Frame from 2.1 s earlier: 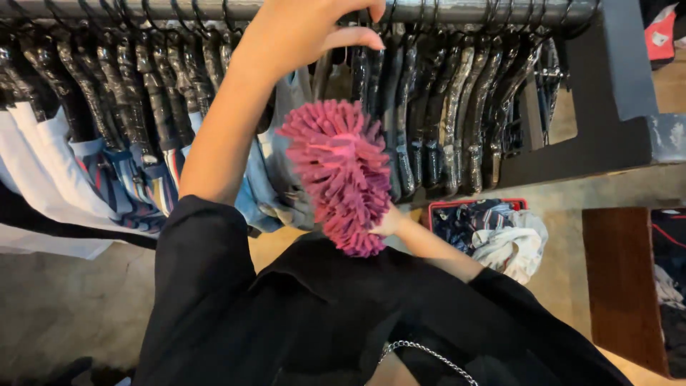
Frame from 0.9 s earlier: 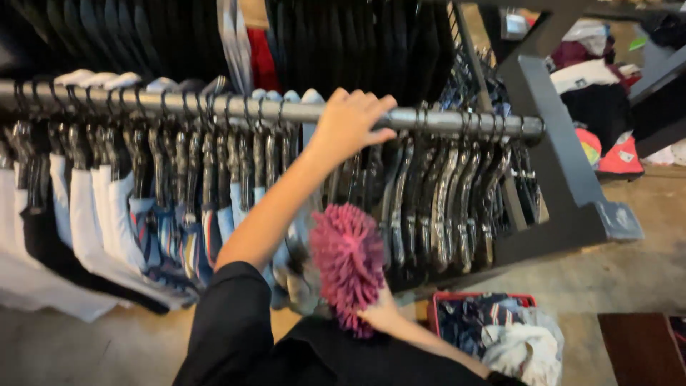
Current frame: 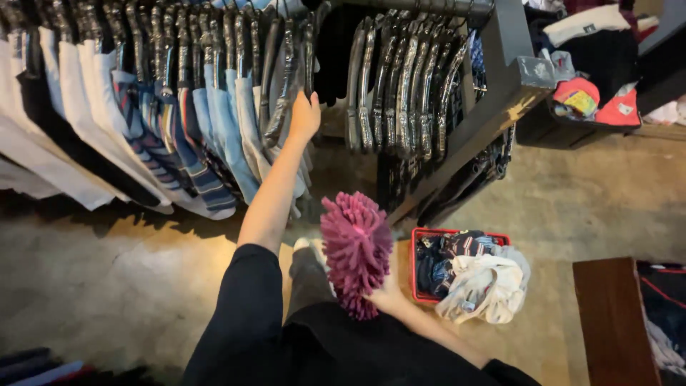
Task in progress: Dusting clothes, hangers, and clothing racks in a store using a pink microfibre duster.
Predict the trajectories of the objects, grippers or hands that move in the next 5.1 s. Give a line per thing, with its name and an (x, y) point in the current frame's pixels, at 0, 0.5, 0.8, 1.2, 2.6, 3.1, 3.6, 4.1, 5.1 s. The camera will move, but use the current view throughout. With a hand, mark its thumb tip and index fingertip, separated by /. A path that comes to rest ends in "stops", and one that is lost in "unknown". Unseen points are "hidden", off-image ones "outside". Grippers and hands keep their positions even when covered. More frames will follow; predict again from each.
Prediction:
pink microfibre duster: (356, 253) (351, 268) (303, 262) (335, 248) (297, 301) (327, 199) (343, 87) (339, 96) (425, 203)
plastic-wrapped black hanger: (310, 59) (300, 103) (297, 253) (306, 254) (299, 249) (308, 148) (314, 45) (334, 36) (343, 55)
matte black hanger: hidden hidden hidden hidden hidden hidden (294, 61) (294, 61) (369, 37)
left hand: (316, 93)/(309, 87) (299, 155)/(295, 145) (283, 288)/(286, 275) (291, 306)/(299, 287) (269, 319)/(268, 282) (296, 233)/(285, 205) (307, 101)/(298, 71) (308, 104)/(302, 65) (373, 73)/(361, 61)
right hand: (357, 289)/(367, 254) (349, 303)/(361, 262) (325, 273)/(325, 245) (343, 270)/(347, 245) (295, 317)/(311, 269) (320, 241)/(323, 209) (317, 130)/(333, 102) (324, 128)/(339, 100) (408, 239)/(410, 230)

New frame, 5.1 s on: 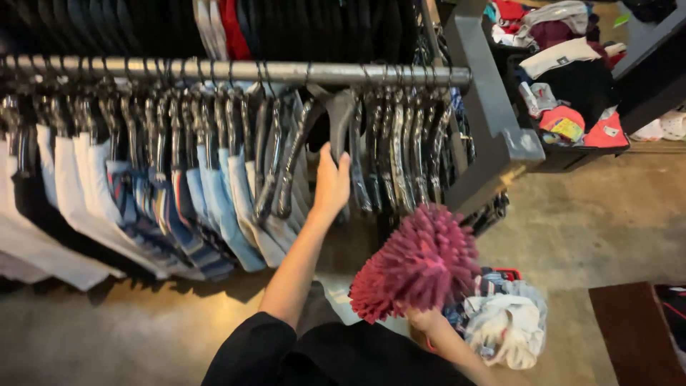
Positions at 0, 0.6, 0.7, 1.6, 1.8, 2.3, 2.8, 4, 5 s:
pink microfibre duster: (416, 266) (354, 280) (344, 283) (351, 334) (331, 347) (317, 339) outside (376, 329) (345, 176)
matte black hanger: (339, 113) (324, 242) (322, 324) (316, 380) (315, 382) (288, 299) outside (312, 347) (315, 228)
left hand: (343, 154)/(330, 140) (322, 285)/(323, 268) (318, 316)/(322, 302) outside/(289, 383) outside/(286, 381) (288, 351)/(288, 332) (281, 360)/(289, 339) outside/(302, 362) (322, 199)/(317, 173)
right hand: (402, 308)/(403, 297) (355, 310)/(363, 275) (351, 299)/(361, 268) (343, 340)/(331, 309) (334, 348)/(316, 315) (311, 371)/(317, 340) outside/(302, 371) (351, 356)/(357, 328) (341, 209)/(343, 187)

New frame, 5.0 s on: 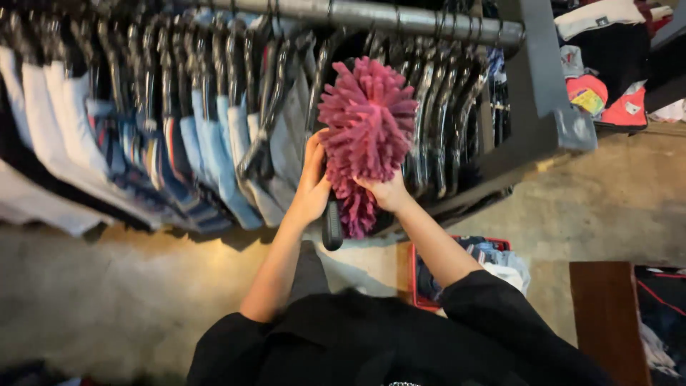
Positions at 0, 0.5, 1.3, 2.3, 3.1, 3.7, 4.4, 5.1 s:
pink microfibre duster: (364, 139) (331, 110) (419, 157) (387, 230) (353, 312) (349, 294) (315, 346) (322, 350)
matte black hanger: (332, 204) (328, 193) hidden hidden (326, 95) stops
plastic-wrapped black hanger: hidden hidden (381, 59) (331, 151) (315, 384) (304, 339) (263, 303) (252, 336)
left hand: (339, 168)/(334, 135) (334, 147)/(331, 122) (382, 125)/(372, 94) (325, 217)/(331, 203) outside/(293, 356) (300, 362)/(295, 326) (272, 329)/(279, 296) (262, 327)/(196, 320)
right hand: (357, 178)/(360, 152) (322, 131)/(329, 105) (393, 184)/(408, 166) (384, 233)/(407, 196) (348, 311)/(327, 279) (345, 317)/(354, 271) (303, 367)/(305, 331) (323, 362)/(314, 335)

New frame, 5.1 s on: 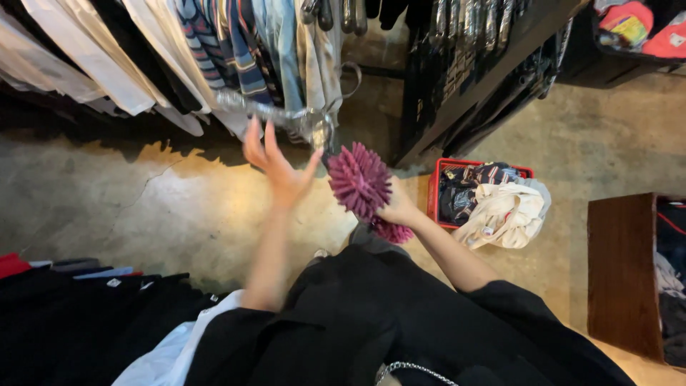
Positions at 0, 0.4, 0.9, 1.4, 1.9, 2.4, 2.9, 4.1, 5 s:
pink microfibre duster: (364, 188) (397, 174) (349, 182) (467, 146) (565, 121) (442, 42) (401, 19) (473, 107) (392, 121)
plastic-wrapped black hanger: (319, 127) (303, 159) (322, 125) (364, 83) outside outside outside outside outside
plastic-wrapped black hanger: hidden hidden hidden hidden hidden outside outside outside (346, 139)
left hand: (318, 147)/(268, 123) (315, 175)/(311, 164) (313, 137)/(316, 121) (354, 78)/(358, 80) outside outside outside outside (341, 167)/(336, 140)
right hand: (365, 198)/(358, 175) (386, 183)/(388, 165) (343, 184)/(340, 172) (445, 162)/(460, 141) (497, 104)/(504, 81) (439, 37)/(438, 16) (397, 21)/outside (461, 111)/(462, 81) (384, 95)/(392, 74)

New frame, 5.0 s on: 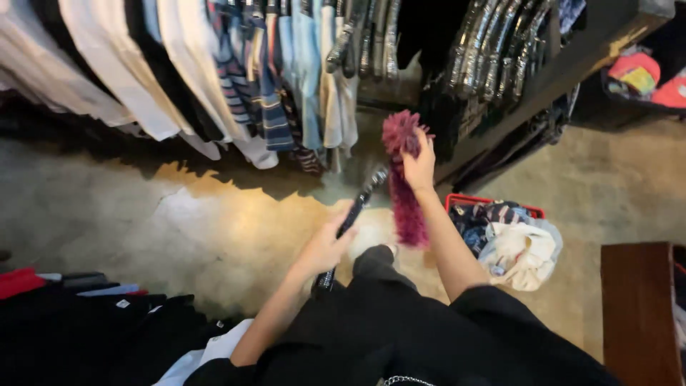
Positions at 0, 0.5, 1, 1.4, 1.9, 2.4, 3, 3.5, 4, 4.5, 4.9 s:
pink microfibre duster: (405, 177) (345, 230) (405, 208) (438, 192) (384, 208) (384, 209) (403, 237) (438, 168) (436, 123) (422, 127) (455, 175)
plastic-wrapped black hanger: (359, 204) (354, 195) (372, 203) (405, 243) (377, 190) (365, 222) (397, 152) (443, 73) outside outside outside
left hand: (352, 227)/(348, 199) (353, 224)/(358, 207) (344, 249)/(352, 216) (345, 268)/(367, 241) (361, 244)/(363, 218) (369, 238)/(374, 223) (381, 210)/(379, 180) (435, 111)/(433, 94) (434, 47)/(437, 43) (423, 58)/(415, 42) (442, 71)/(417, 20)
right hand: (399, 152)/(407, 132) (344, 242)/(339, 229) (393, 208)/(381, 184) (426, 183)/(413, 159) (395, 207)/(418, 187) (396, 219)/(397, 193) (410, 228)/(422, 201) (422, 177)/(470, 142) (426, 119)/(459, 99) (413, 121)/(444, 107) (442, 171)/(475, 156)

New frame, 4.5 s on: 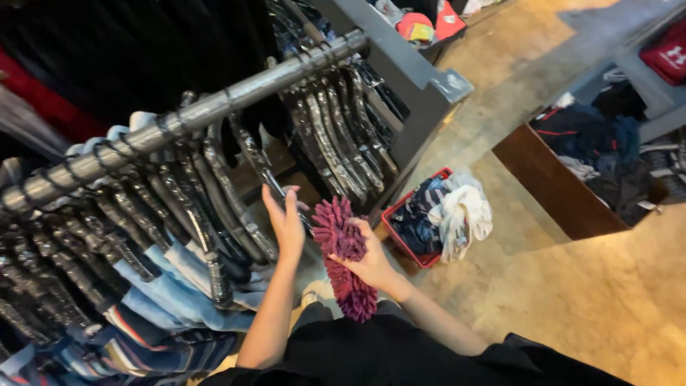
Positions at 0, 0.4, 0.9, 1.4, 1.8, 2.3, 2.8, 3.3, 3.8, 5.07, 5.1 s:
pink microfibre duster: (344, 255) (402, 271) (473, 296) (469, 291) (475, 305) (478, 322) (532, 383) outside outside outside outside
plastic-wrapped black hanger: (249, 148) (282, 174) (282, 174) (282, 174) hidden hidden hidden hidden hidden hidden hidden
left hand: (291, 191)/(270, 178) (322, 207)/(270, 197) (449, 210)/(446, 188) (480, 227)/(486, 210) (512, 248)/(522, 233) (532, 275)/(546, 264) outside/(581, 364) outside outside outside outside
right hand: (333, 257)/(345, 223) (391, 276)/(402, 242) (461, 297)/(483, 269) (459, 291)/(486, 266) (465, 309)/(498, 288) (470, 329)/(509, 315) (540, 372)/outside outside outside outside outside

